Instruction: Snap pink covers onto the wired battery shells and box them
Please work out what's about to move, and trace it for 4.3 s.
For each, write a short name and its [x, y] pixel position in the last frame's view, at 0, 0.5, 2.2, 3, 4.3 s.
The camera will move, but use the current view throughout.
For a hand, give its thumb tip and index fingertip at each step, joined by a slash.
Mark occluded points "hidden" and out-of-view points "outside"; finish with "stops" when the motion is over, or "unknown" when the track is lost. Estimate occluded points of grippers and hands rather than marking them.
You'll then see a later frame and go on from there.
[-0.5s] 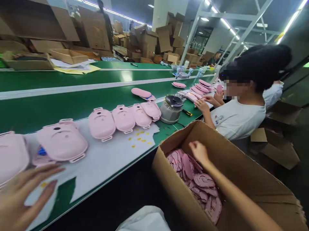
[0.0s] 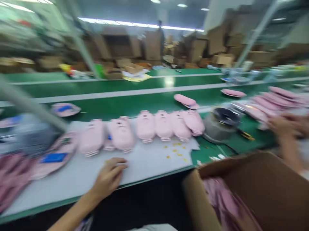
pink shell with battery and circuit board: hidden hidden [70, 167] [95, 187] [120, 177]
pink oval cover with wires: hidden [170, 153] [131, 163] [155, 153] [142, 156]
left hand: [118, 172]/[126, 170] [129, 194]/[134, 165] [76, 186]/[89, 167] [84, 203]/[91, 192] [102, 167]/[108, 160]

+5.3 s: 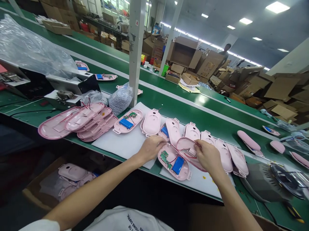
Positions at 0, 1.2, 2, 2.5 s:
pink shell with battery and circuit board: [174, 163] [169, 166] [159, 160] [160, 160]
pink oval cover with wires: [192, 153] [168, 149] [174, 161] [175, 162]
left hand: [165, 143]/[166, 144] [163, 146]/[164, 139] [158, 147]/[160, 150] [157, 144]/[157, 147]
right hand: [197, 145]/[193, 145] [170, 144]/[166, 143] [175, 154]/[173, 153] [174, 154]/[172, 153]

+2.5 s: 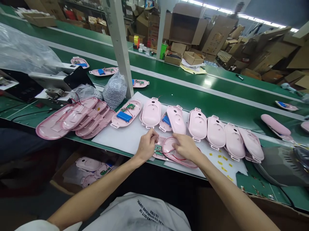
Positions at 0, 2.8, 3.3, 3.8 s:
pink shell with battery and circuit board: [163, 150] [77, 103] [86, 102] [86, 102]
pink oval cover with wires: [178, 152] [180, 153] [195, 153] [215, 152]
pink shell with battery and circuit board: [139, 83] [139, 83] [146, 81] [158, 134]
left hand: [156, 135]/[157, 139] [73, 109]/[48, 96] [152, 79]/[149, 77] [163, 126]/[160, 122]

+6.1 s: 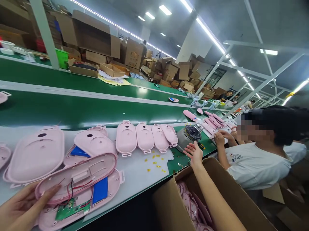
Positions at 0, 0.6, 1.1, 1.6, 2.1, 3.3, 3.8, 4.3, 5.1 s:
pink oval cover with wires: [77, 189] [88, 179] [62, 199] [63, 198] [64, 195] [59, 196] hidden hidden [61, 199]
right hand: [196, 139]/[191, 144] [180, 146]/[181, 148] [57, 195]/[61, 196] [62, 187]/[76, 183] [56, 189]/[68, 179] [60, 185]/[61, 187] [190, 136]/[186, 140] [187, 139]/[187, 139] [53, 193]/[59, 192]

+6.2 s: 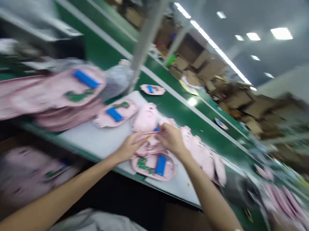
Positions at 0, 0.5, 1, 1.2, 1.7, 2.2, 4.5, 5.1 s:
pink oval cover with wires: [151, 143] [152, 141] [153, 139] [153, 138] [155, 136] [156, 139] [196, 121] [196, 121]
pink shell with battery and circuit board: [153, 89] [153, 89] [153, 89] [153, 89] [153, 89] [153, 89] [156, 157] [152, 157]
right hand: [161, 138]/[163, 135] [254, 177]/[243, 175] [232, 168]/[231, 167] [184, 150]/[179, 151] [146, 149]/[145, 152] [145, 148]/[151, 155] [236, 228]/[228, 215] [191, 146]/[193, 139]

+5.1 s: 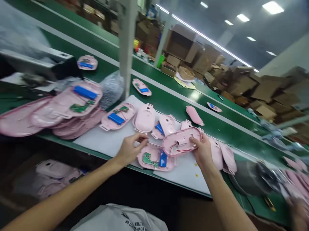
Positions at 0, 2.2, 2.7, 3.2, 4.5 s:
pink oval cover with wires: [182, 141] hidden hidden hidden [157, 143]

